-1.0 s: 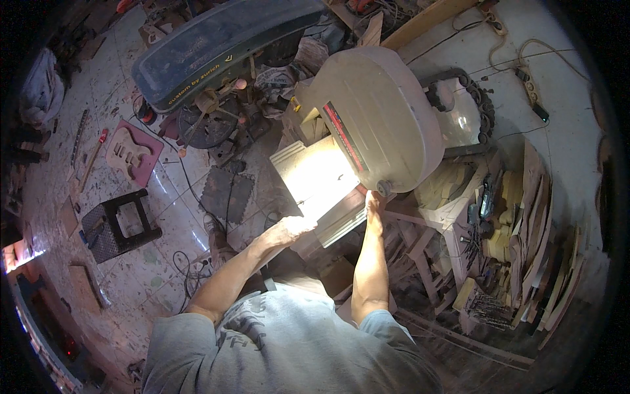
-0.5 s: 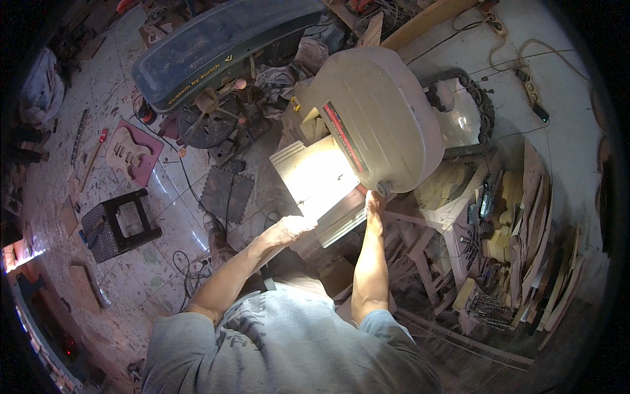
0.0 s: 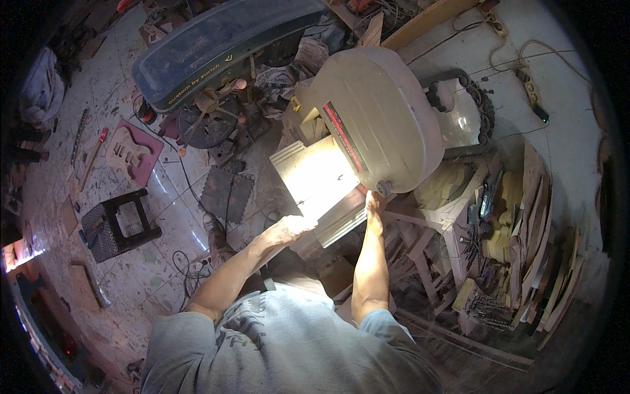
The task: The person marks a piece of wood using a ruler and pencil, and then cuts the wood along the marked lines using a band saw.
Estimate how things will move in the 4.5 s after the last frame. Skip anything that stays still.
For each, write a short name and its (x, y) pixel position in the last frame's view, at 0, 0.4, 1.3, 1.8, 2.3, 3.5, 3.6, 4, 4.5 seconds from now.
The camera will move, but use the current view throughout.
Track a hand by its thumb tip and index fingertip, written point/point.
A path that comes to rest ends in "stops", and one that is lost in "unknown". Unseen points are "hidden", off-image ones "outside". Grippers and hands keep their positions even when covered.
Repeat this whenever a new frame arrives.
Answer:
long pale wooden plank: (327, 221) (327, 220) (328, 219) (329, 219) (330, 218) (334, 215) (332, 219) (309, 233) (229, 247)
left hand: (303, 231)/(315, 225) (305, 232)/(314, 225) (307, 228)/(316, 224) (305, 227)/(317, 223) (303, 228)/(317, 224) (307, 228)/(319, 221) (310, 230)/(319, 224) (283, 260)/(273, 248) (209, 255)/(204, 255)

